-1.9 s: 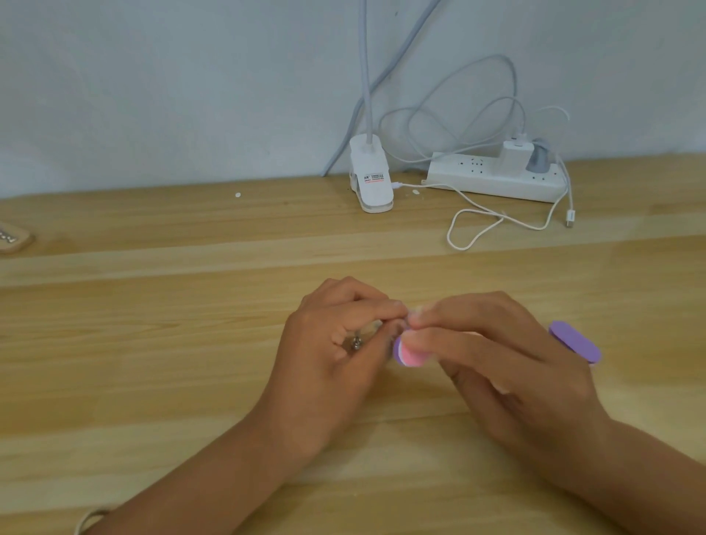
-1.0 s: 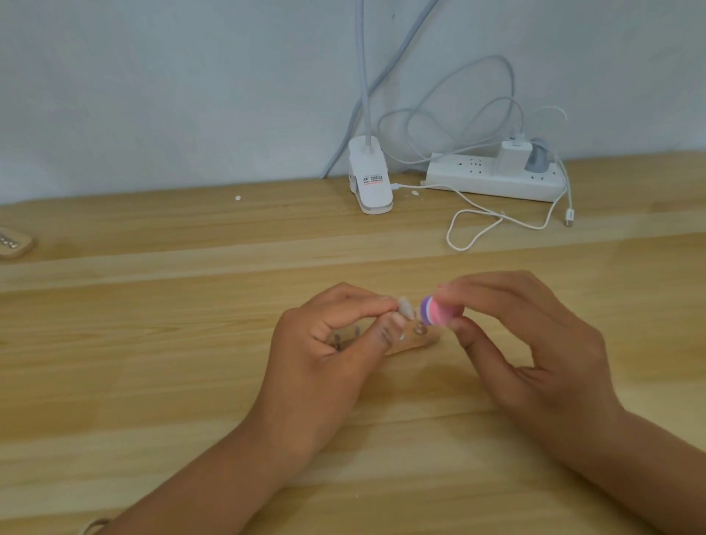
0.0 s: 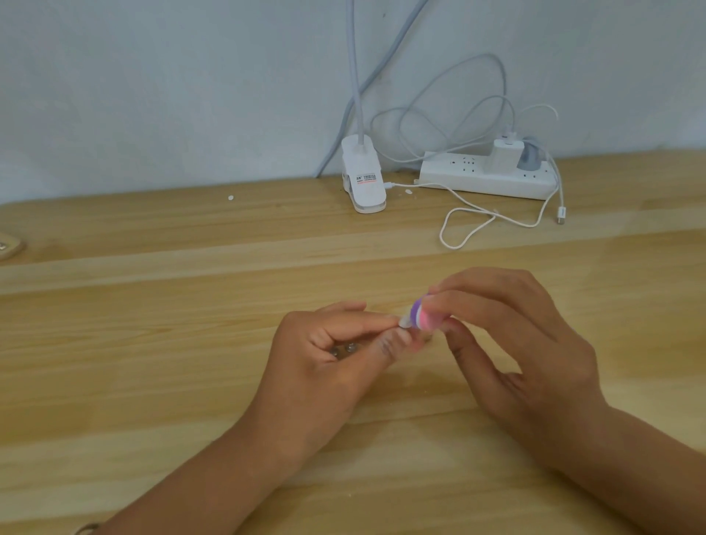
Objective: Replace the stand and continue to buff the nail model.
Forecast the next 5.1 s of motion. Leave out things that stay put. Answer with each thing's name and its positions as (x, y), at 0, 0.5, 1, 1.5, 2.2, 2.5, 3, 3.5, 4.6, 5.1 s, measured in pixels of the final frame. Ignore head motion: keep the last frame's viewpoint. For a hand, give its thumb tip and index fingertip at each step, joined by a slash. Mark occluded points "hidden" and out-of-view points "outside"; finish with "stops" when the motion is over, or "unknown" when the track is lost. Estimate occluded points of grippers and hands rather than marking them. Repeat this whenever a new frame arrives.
pink and lilac nail buffer block: (427, 315) (425, 324) (439, 301) (420, 333) (421, 336) (429, 325) (425, 338) stops
left hand: (417, 334)/(432, 317) (421, 332)/(427, 319) (413, 328)/(431, 318) (399, 321)/(412, 340) (396, 323)/(408, 366) (393, 323)/(405, 361) (387, 319)/(393, 353) (403, 330)/(415, 357) (404, 336)/(426, 358) (399, 327)/(418, 355)
right hand: (449, 315)/(426, 303) (451, 319)/(426, 308) (454, 307)/(443, 284) (440, 325)/(416, 308) (435, 327)/(418, 311) (435, 328)/(419, 310) (433, 334)/(416, 316) (436, 338)/(416, 310) (442, 328)/(413, 319) (441, 330)/(417, 318)

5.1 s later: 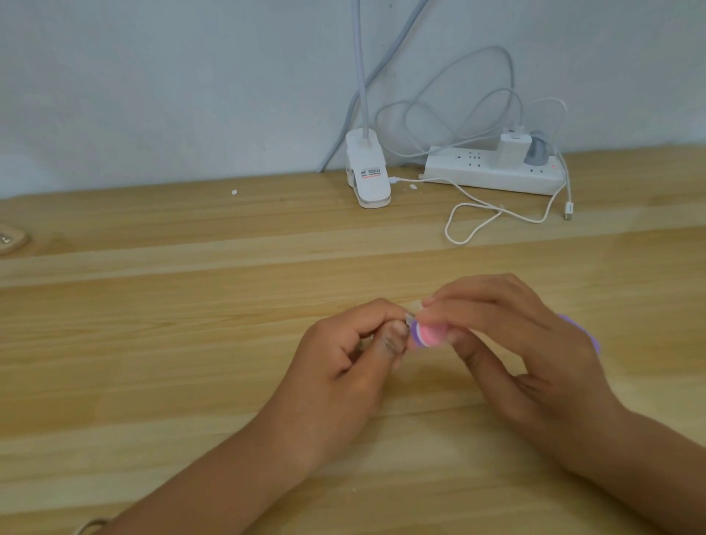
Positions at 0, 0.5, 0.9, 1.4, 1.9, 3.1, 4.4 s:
pink and lilac nail buffer block: (429, 333) (435, 327) (454, 296) (427, 327) (421, 331) (419, 330) (436, 304)
left hand: (405, 322)/(424, 350) (403, 315)/(414, 358) (402, 321)/(421, 349) (409, 338)/(422, 329) (413, 333)/(416, 323) (410, 328)/(420, 319) (416, 330)/(420, 322)
right hand: (447, 325)/(423, 314) (455, 324)/(430, 311) (464, 305)/(446, 283) (446, 323)/(420, 309) (446, 326)/(417, 308) (438, 325)/(418, 308) (447, 308)/(430, 298)

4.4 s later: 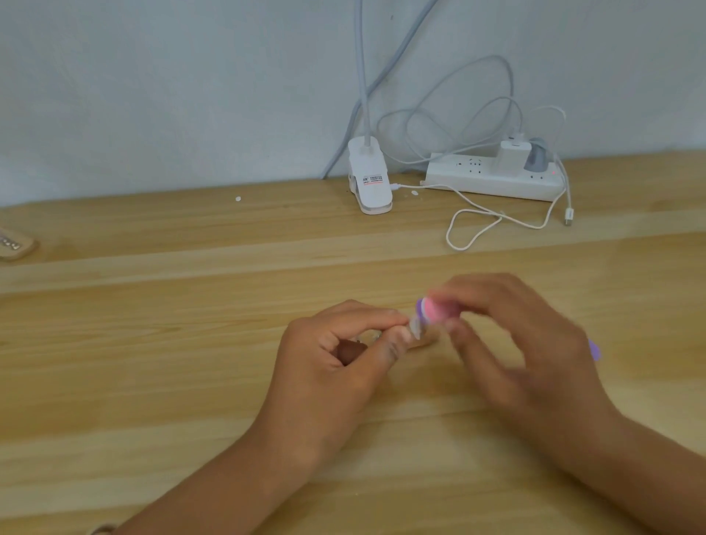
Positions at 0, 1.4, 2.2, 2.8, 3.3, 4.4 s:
pink and lilac nail buffer block: (437, 310) (405, 344) (380, 480) (423, 342) (460, 290) (479, 310)
frosted nail tip on small metal stand: (415, 327) hidden (403, 316) (406, 316) (409, 316) (416, 299)
left hand: (418, 335)/(422, 328) (410, 335)/(419, 325) (395, 318)/(409, 310) (425, 338)/(429, 329) (405, 324)/(418, 320) (397, 330)/(385, 311)
right hand: (448, 314)/(431, 304) (433, 340)/(413, 316) (373, 476)/(367, 450) (437, 334)/(429, 308) (453, 307)/(461, 290) (417, 308)/(410, 287)

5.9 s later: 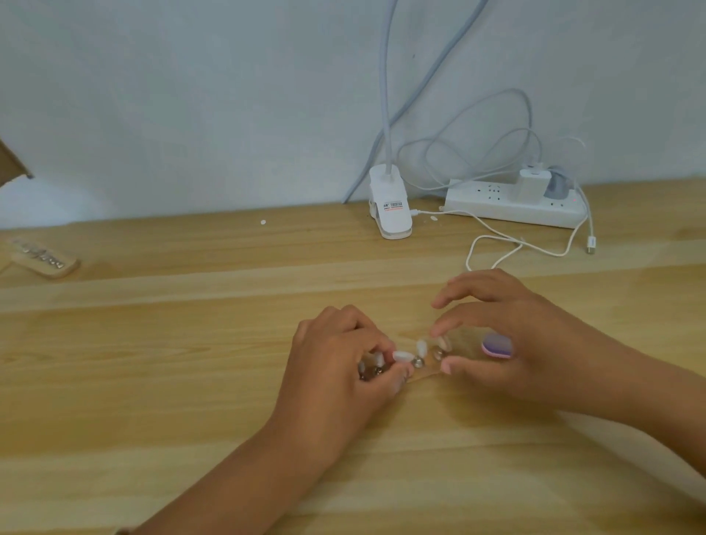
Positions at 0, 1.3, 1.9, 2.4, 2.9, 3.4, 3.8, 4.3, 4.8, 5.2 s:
pink and lilac nail buffer block: (498, 345) (501, 343) (453, 368) (461, 377) (460, 385) (453, 394) (458, 388) (459, 395) (464, 378) (458, 375)
clear nail tip on small metal stand: (441, 350) (455, 376) hidden hidden hidden hidden hidden hidden hidden hidden
left hand: (410, 372)/(396, 366) (461, 384)/(469, 410) (446, 380)/(463, 384) (457, 393)/(474, 401) (457, 394)/(468, 414) (442, 388)/(461, 406) (443, 385)/(461, 396) (442, 379)/(462, 384) (437, 377)/(461, 390) (437, 381)/(459, 399)
right hand: (444, 372)/(433, 349) (504, 349)/(487, 341) (475, 368)/(447, 342) (491, 362)/(453, 347) (486, 369)/(450, 355) (481, 371)/(445, 356) (479, 373)/(443, 358) (484, 370)/(444, 355) (486, 360)/(456, 345) (491, 364)/(448, 350)

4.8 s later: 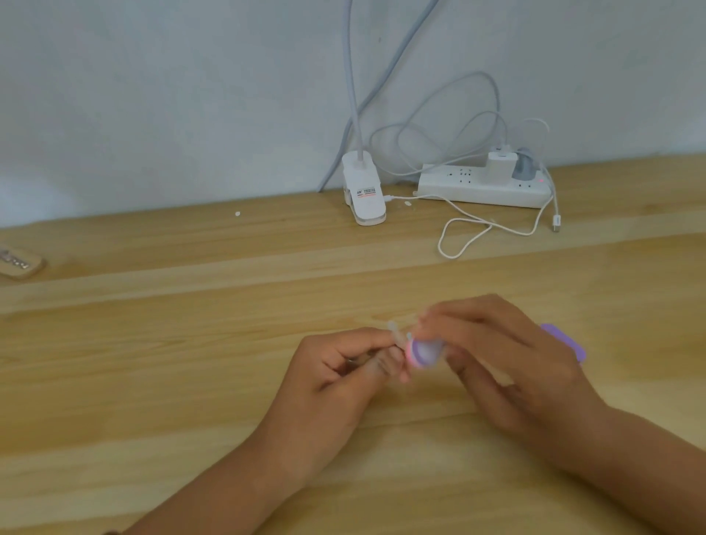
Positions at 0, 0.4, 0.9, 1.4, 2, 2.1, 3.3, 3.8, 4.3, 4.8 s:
pink and lilac nail buffer block: (425, 351) (421, 349) (425, 342) (425, 340) (424, 355) (432, 340) (431, 372) (431, 349) stops
left hand: (402, 353)/(425, 364) (403, 357)/(424, 373) (415, 356)/(422, 377) (410, 354)/(417, 378) (408, 355)/(423, 367) (406, 354)/(421, 367) (415, 360)/(438, 374) (417, 355)/(436, 371) (412, 365)/(432, 394) (406, 363)/(426, 398)
right hand: (450, 335)/(420, 321) (456, 339)/(413, 328) (457, 332)/(414, 321) (450, 338)/(420, 313) (433, 356)/(419, 332) (437, 356)/(424, 331) (446, 351)/(419, 338) (447, 345)/(427, 320) (446, 343)/(427, 324) (447, 335)/(426, 326)

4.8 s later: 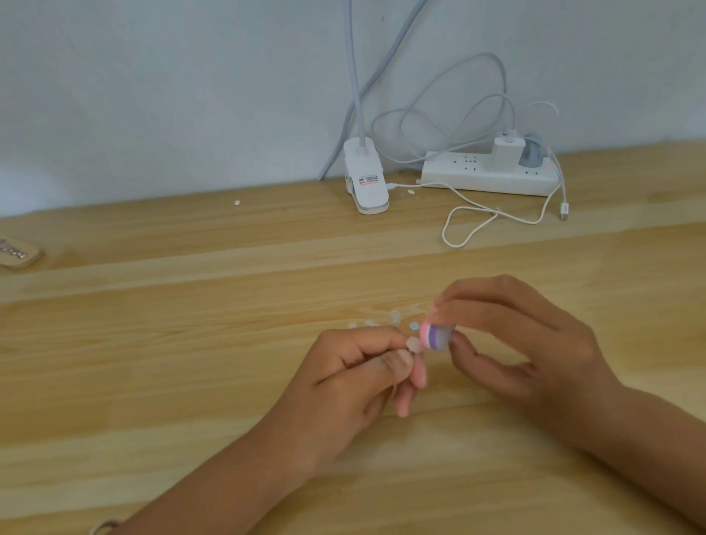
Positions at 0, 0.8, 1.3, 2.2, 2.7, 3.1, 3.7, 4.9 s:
pink and lilac nail buffer block: (436, 336) (425, 373) (422, 374) (423, 362) (418, 370) (415, 381) (419, 368) (442, 343)
clear nail tip on small metal stand: (414, 345) (407, 348) (404, 348) (396, 351) (397, 351) (396, 350) hidden (417, 343)
left hand: (410, 352)/(431, 388) (402, 351)/(400, 388) (396, 368)/(381, 383) (389, 371)/(372, 381) (393, 375)/(369, 375) (391, 370)/(366, 375) (444, 363)/(444, 382) (416, 351)/(433, 371)
right hand: (452, 325)/(430, 315) (441, 347)/(424, 332) (439, 343)/(413, 339) (440, 346)/(410, 336) (434, 350)/(415, 332) (433, 353)/(412, 338) (446, 344)/(409, 326) (464, 323)/(433, 312)

